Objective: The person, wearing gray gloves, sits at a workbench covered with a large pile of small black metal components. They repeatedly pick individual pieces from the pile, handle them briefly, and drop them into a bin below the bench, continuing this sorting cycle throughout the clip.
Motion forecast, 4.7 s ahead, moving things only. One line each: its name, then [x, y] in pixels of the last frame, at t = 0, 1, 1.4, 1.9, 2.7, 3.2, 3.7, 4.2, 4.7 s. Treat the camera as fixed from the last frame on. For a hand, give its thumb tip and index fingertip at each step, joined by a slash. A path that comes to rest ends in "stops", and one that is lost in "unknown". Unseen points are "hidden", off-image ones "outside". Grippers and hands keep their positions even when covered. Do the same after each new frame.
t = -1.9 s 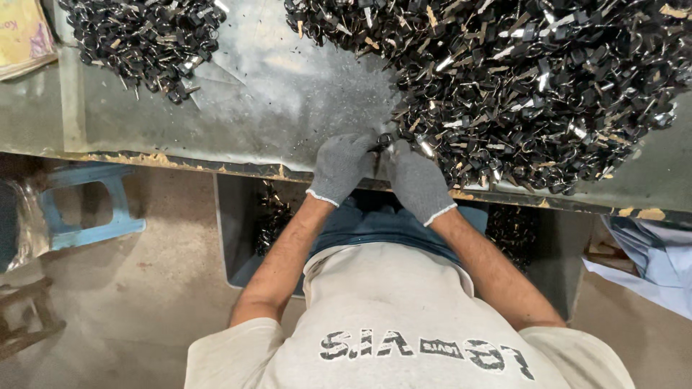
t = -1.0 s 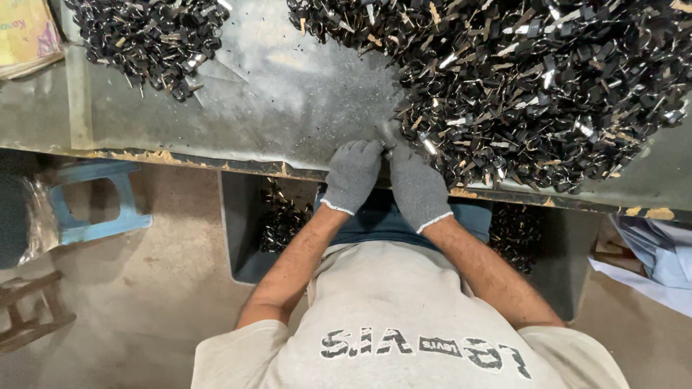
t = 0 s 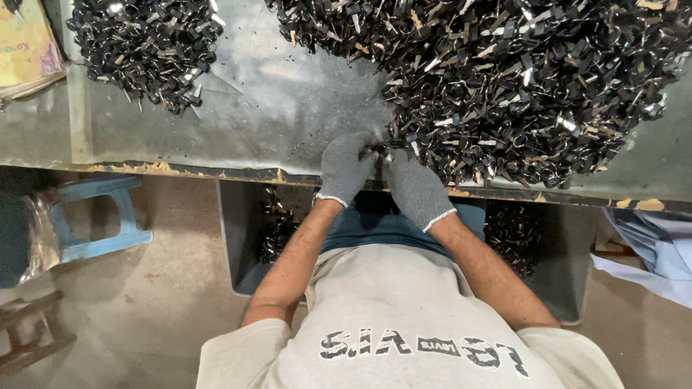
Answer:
black-headed keys on ring: hidden hidden hidden hidden [394, 137] [378, 144] hidden hidden hidden
black-headed keys on ring: hidden hidden hidden hidden hidden hidden [381, 135] [378, 149] [375, 148]
left hand: [375, 152]/[374, 139] [370, 159]/[371, 153] [396, 145]/[381, 125] [368, 160]/[368, 153] [385, 147]/[390, 130] [367, 158]/[366, 150] [359, 143]/[365, 111] [367, 156]/[365, 144] [366, 160]/[368, 147]
right hand: [390, 173]/[399, 161] [389, 166]/[394, 153] [389, 179]/[391, 161] [387, 166]/[390, 153] [391, 179]/[397, 164] [385, 158]/[394, 136] [379, 186]/[384, 178] [384, 176]/[387, 160] [383, 169]/[392, 159]

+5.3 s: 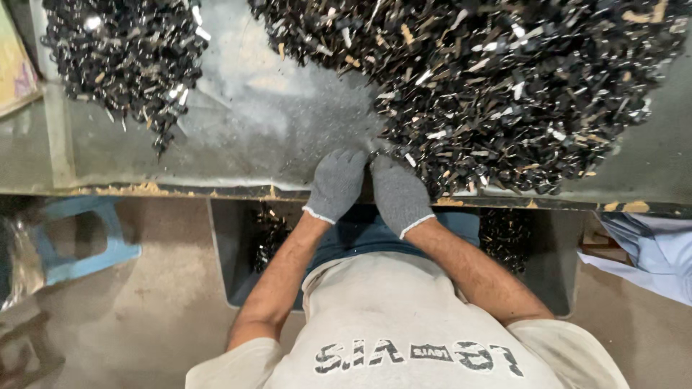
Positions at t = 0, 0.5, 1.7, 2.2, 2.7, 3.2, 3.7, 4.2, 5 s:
black-headed keys on ring: hidden hidden [364, 115] [364, 115] [364, 115] [364, 115] [372, 133] [369, 147] hidden
left hand: [360, 167]/[362, 160] [362, 166]/[363, 159] [363, 173]/[360, 166] [362, 177]/[369, 162] [364, 175]/[368, 162] [365, 177]/[368, 164] [363, 139]/[372, 127] [356, 163]/[359, 156] [371, 150]/[380, 128]
right hand: [379, 176]/[381, 169] [383, 172]/[386, 165] [384, 180]/[386, 169] [385, 183]/[390, 156] [385, 181]/[387, 172] [388, 180]/[392, 166] [384, 180]/[388, 163] [379, 169]/[383, 156] [384, 185]/[387, 171]

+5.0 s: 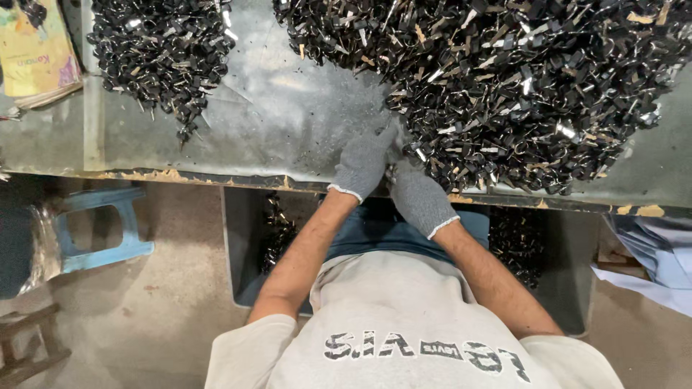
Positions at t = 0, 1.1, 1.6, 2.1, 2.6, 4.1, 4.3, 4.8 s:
left hand: [382, 149]/[392, 128] [374, 162]/[376, 158] [375, 167]/[377, 160] [372, 168]/[379, 154] [370, 170]/[370, 158] [372, 162]/[373, 134] [379, 164]/[377, 153] [371, 171]/[372, 159]

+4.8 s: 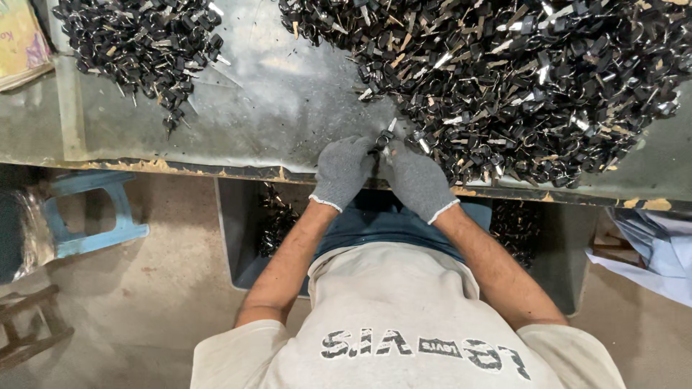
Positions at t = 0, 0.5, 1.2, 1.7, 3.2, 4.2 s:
left hand: [370, 159]/[371, 146] [369, 155]/[372, 146] [366, 158]/[370, 138] [365, 159]/[368, 142] [380, 147]/[373, 140] [365, 160]/[368, 142]
right hand: [391, 168]/[395, 153] [391, 162]/[398, 154] [380, 166]/[390, 159] [396, 171]/[395, 150] [396, 179]/[395, 140] [390, 165]/[395, 137]

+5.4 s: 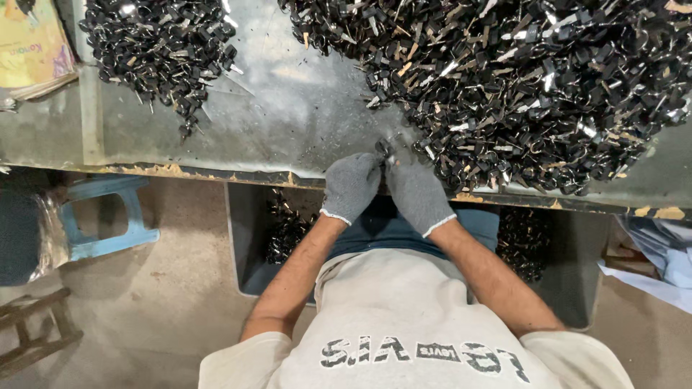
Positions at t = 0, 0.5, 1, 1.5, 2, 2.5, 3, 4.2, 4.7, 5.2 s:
black-headed keys on ring: hidden hidden [373, 103] [380, 147] [389, 144] [385, 148] [385, 150] hidden hidden hidden
left hand: [378, 168]/[373, 168] [367, 169]/[364, 165] [371, 107]/[366, 82] [374, 162]/[365, 142] [373, 166]/[376, 151] [374, 168]/[371, 161] [376, 171]/[373, 168] [378, 162]/[374, 149] [376, 162]/[383, 148] [377, 163]/[380, 156]
right hand: [388, 170]/[400, 153] [393, 174]/[401, 161] [395, 184]/[406, 184] [399, 180]/[400, 146] [398, 177]/[400, 151] [396, 174]/[400, 158] [390, 174]/[395, 169] [393, 170]/[404, 163] [396, 170]/[400, 153] [401, 168]/[406, 152]

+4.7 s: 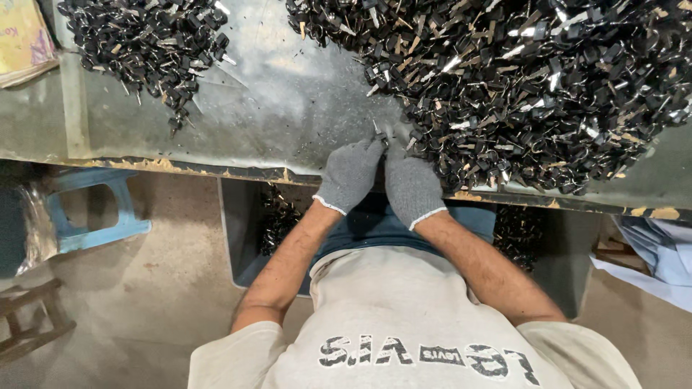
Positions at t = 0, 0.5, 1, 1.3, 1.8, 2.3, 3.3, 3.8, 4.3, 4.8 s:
left hand: [374, 157]/[380, 143] [375, 158]/[378, 152] [370, 163]/[382, 147] [368, 164]/[375, 137] [370, 167]/[380, 156] [372, 168]/[376, 157] [408, 141]/[413, 123] [375, 164]/[375, 152] [380, 167]/[381, 161] [379, 168]/[381, 160]
right hand: [394, 165]/[398, 148] [399, 164]/[404, 147] [389, 171]/[394, 167] [392, 161]/[398, 149] [394, 174]/[399, 164] [391, 174]/[398, 164] [400, 184]/[409, 171] [395, 174]/[401, 163] [403, 179]/[406, 158] [398, 171]/[404, 164]

